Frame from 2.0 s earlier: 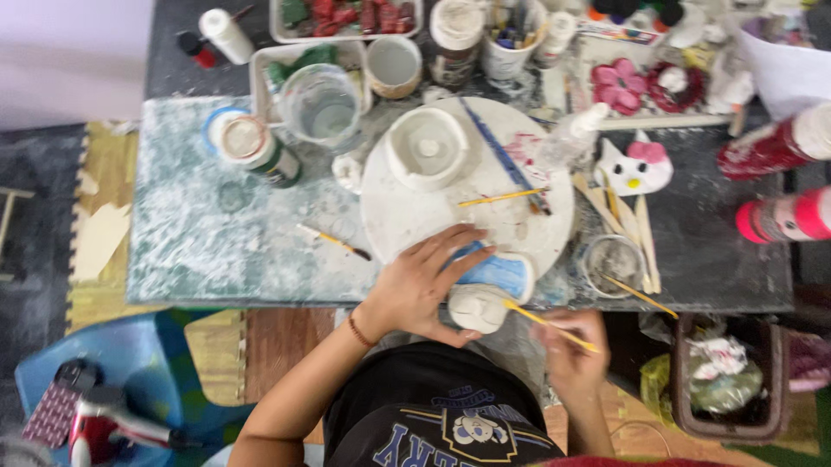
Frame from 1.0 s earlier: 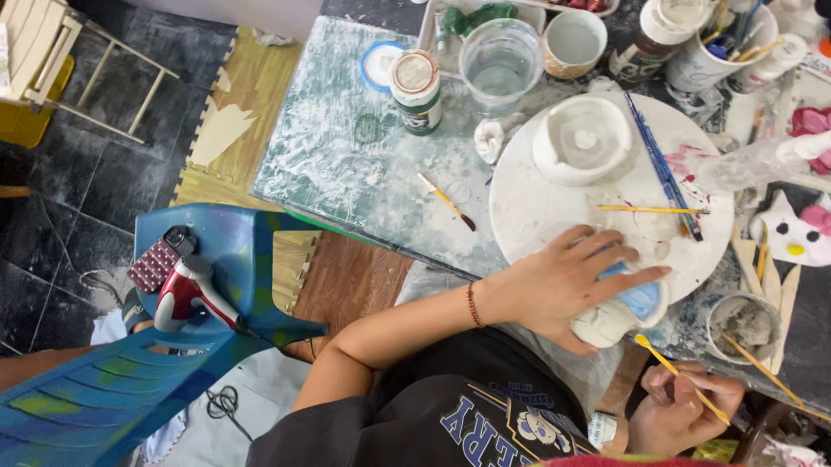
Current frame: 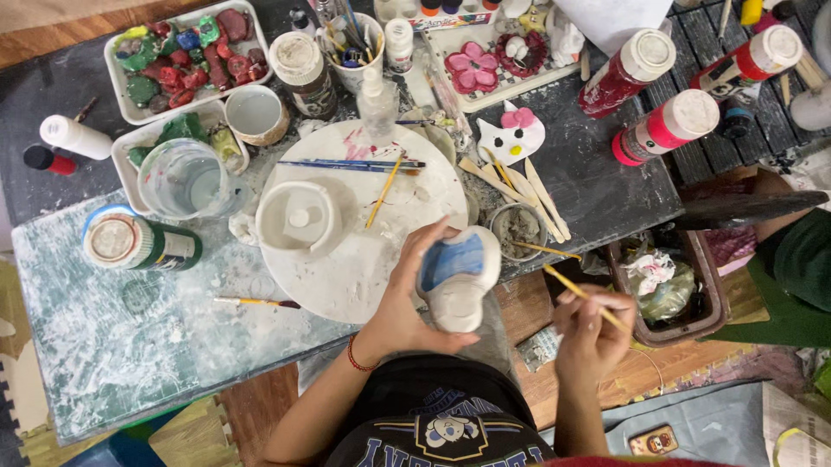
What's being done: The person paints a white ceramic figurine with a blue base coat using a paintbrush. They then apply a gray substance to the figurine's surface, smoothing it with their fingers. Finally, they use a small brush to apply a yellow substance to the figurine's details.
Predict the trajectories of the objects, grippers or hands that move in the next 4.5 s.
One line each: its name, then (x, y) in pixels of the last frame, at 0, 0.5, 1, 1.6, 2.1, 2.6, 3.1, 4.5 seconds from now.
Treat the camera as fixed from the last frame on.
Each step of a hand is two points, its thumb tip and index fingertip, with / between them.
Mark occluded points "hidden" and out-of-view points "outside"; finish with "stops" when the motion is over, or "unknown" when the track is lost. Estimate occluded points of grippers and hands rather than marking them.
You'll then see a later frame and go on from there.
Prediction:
white and blue clay figurine: (458, 276) (432, 261) (394, 274) (369, 259) (379, 248) (384, 252) (385, 255) (397, 254)
yellow sculpting tool: (591, 302) (564, 263) (545, 224) hidden hidden (434, 318) (446, 340) (440, 275)
small clear spray bottle: (375, 101) (375, 101) (375, 101) (434, 181) (408, 308) (404, 311) (424, 331) (417, 267)
left hand: (473, 343)/(447, 220) (400, 297)/(438, 230) (324, 276)/(408, 227) (295, 263)/(382, 210) (325, 257)/(397, 214) (337, 263)/(401, 219) (330, 263)/(400, 213) (354, 263)/(407, 230)
right hand: (592, 295)/(588, 299) (562, 263)/(573, 259) (556, 218)/(538, 213) (449, 165)/(487, 91) (403, 309)/(416, 252) (400, 311)/(413, 258) (410, 326)/(422, 289) (417, 277)/(408, 230)

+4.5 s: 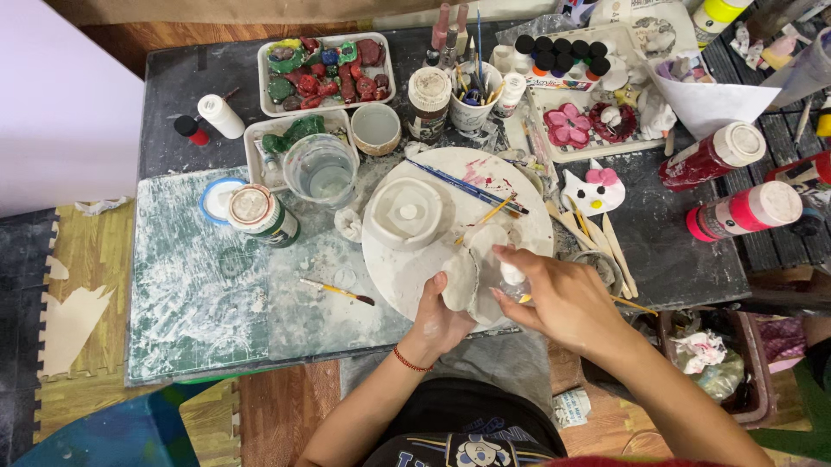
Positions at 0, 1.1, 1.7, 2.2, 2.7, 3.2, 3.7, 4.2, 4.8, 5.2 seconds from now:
white and blue clay figurine: (475, 275) (488, 260) (484, 267) (485, 268) (487, 273) (486, 274) (486, 273) (488, 275) (491, 281) (494, 284)
yellow sculpting tool: (526, 298) (683, 213) (539, 269) (531, 253) (535, 247) (521, 250) (534, 246) (531, 254) (541, 257) (552, 255)
small clear spray bottle: (509, 285) (665, 222) (664, 234) stops
left hand: (439, 274)/(484, 257) (444, 258)/(493, 225) (441, 269)/(490, 242) (441, 264)/(489, 243) (441, 263)/(494, 248) (441, 259)/(494, 245) (436, 261)/(491, 244) (443, 262)/(499, 248) (446, 269)/(501, 254) (454, 275)/(509, 259)
right hand: (500, 297)/(505, 251) (645, 221)/(697, 182) (555, 265)/(530, 271) (531, 251)/(539, 252) (530, 244)/(539, 247) (523, 250)/(528, 249) (532, 245)/(541, 246) (529, 251)/(539, 252) (539, 253)/(550, 255) (550, 251)/(561, 253)

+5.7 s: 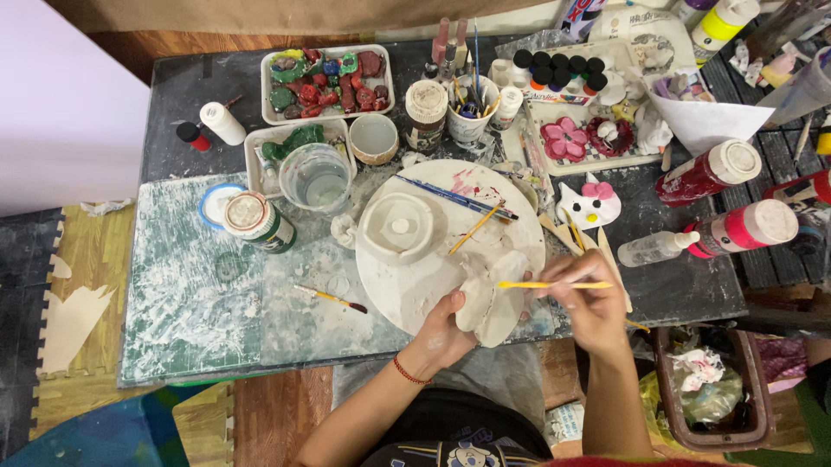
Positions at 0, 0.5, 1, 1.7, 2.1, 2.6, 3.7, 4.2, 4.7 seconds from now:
white and blue clay figurine: (493, 298) (493, 310) (492, 308) (490, 310) (490, 313) (491, 311) (504, 314) (500, 285) (504, 286)
yellow sculpting tool: (554, 285) (559, 282) (549, 297) (547, 298) (555, 302) (557, 312) (582, 307) (761, 259) (758, 276)
small clear spray bottle: (654, 248) (654, 248) (654, 248) (654, 248) (654, 248) (654, 248) (654, 248) (654, 248) (704, 283)
left hand: (459, 295)/(509, 281) (452, 311)/(508, 287) (450, 303)/(505, 284) (452, 303)/(500, 287) (460, 320)/(500, 281) (485, 370)/(495, 271) (517, 372)/(509, 263) (511, 328)/(501, 246) (515, 330)/(508, 241)
right hand: (555, 280)/(566, 281) (559, 282)/(564, 285) (551, 297)/(563, 295) (546, 294)/(558, 293) (556, 298)/(570, 298) (556, 316)/(564, 311) (578, 308)/(589, 303) (692, 251)/(742, 236) (714, 270)/(747, 247)

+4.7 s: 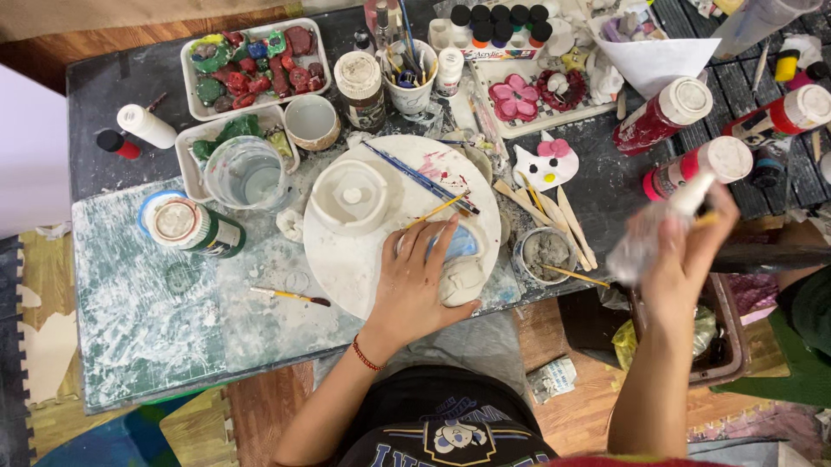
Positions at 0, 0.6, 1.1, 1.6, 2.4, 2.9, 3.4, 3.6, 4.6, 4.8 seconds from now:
white and blue clay figurine: (457, 263) (457, 262) (456, 262) (457, 264) (431, 275) (444, 305) (443, 309) (447, 314) stops
yellow sculpting tool: (705, 219) hidden hidden hidden hidden (541, 306) (539, 311) (539, 293) (540, 297) (548, 304)
small clear spray bottle: (653, 233) (514, 295) (501, 292) (507, 296) (508, 288) (508, 288) hidden hidden hidden hidden
left hand: (475, 306)/(454, 217) (471, 307)/(451, 218) (469, 301)/(448, 218) (471, 302)/(448, 219) (458, 330)/(410, 222) (453, 370)/(428, 238) (450, 374)/(430, 239) (451, 379)/(434, 245) (458, 376)/(443, 251) (457, 377)/(441, 248)
right hand: (662, 219)/(693, 190) (495, 299)/(517, 260) (481, 297)/(506, 261) (487, 297)/(516, 267) (513, 288)/(561, 263) (530, 309)/(533, 305) (513, 312)/(527, 305) (519, 299)/(531, 292) (523, 309)/(531, 302) (528, 308)/(537, 305)

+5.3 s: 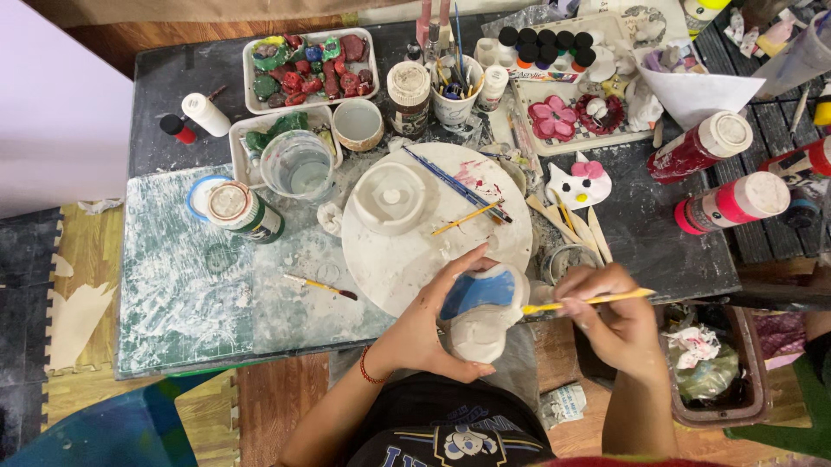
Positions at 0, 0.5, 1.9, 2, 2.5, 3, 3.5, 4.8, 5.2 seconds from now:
white and blue clay figurine: (484, 311) (487, 300) (487, 302) (484, 303) (482, 299) (488, 301) (480, 292) (464, 262) (462, 262)
yellow sculpting tool: (587, 301) (565, 308) (558, 287) (566, 290) (536, 300) (552, 296) (589, 308) (576, 323) (533, 318)
small clear spray bottle: hidden hidden hidden hidden hidden hidden hidden (528, 330) (492, 305)
left hand: (485, 372)/(481, 247) (475, 351)/(490, 241) (435, 295)/(491, 276) (429, 297)/(489, 279) (429, 291)/(482, 272) (433, 289)/(487, 273) (425, 291)/(496, 263) (417, 265)/(469, 229) (423, 268)/(468, 233)
right hand: (564, 309)/(572, 302) (557, 309)/(565, 303) (536, 289)/(545, 287) (545, 284)/(555, 282) (523, 297)/(535, 297) (533, 289)/(546, 288) (577, 301)/(586, 298) (527, 323)/(559, 321) (478, 303)/(504, 321)

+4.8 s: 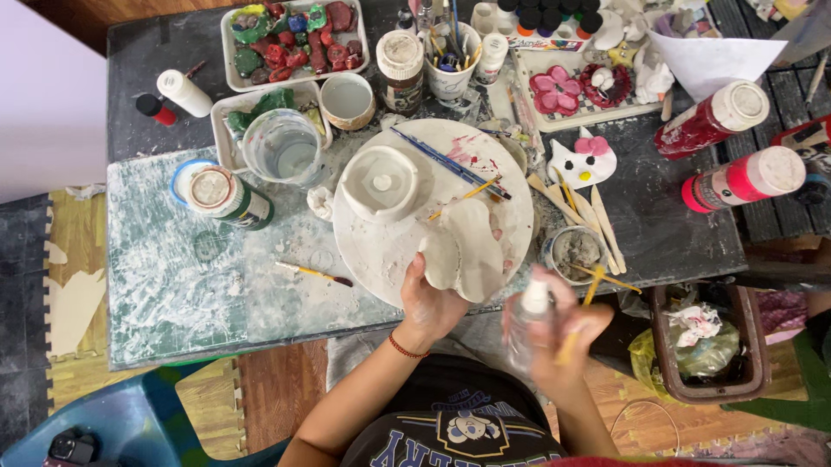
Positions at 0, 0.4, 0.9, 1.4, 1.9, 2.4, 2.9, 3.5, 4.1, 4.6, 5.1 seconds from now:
white and blue clay figurine: (462, 252) (461, 251) (460, 251) (463, 254) (464, 253) (463, 254) (477, 289) (468, 281) (476, 286) (474, 292) (461, 283)
yellow sculpting tool: (579, 315) (535, 309) (539, 295) (538, 321) (542, 290) (593, 287) (619, 364) (539, 323) (513, 323) stops
small clear spray bottle: (530, 327) (491, 300) (492, 293) (495, 317) (499, 291) (554, 277) (533, 284) stops
left hand: (414, 256)/(468, 216) (420, 258)/(467, 220) (418, 258)/(465, 225) (421, 262)/(472, 220) (424, 262)/(473, 229) (417, 259)/(465, 210) (399, 270)/(505, 226) (389, 276)/(493, 220) (399, 293)/(485, 224) (406, 296)/(489, 212) (390, 286)/(475, 211)
right hand: (529, 315)/(562, 312) (477, 294)/(505, 312) (483, 289)/(510, 288) (478, 306)/(517, 318) (488, 283)/(500, 281) (534, 266)/(579, 280) (657, 394)/(602, 349) (523, 320)/(538, 305) (503, 318)/(512, 310) stops

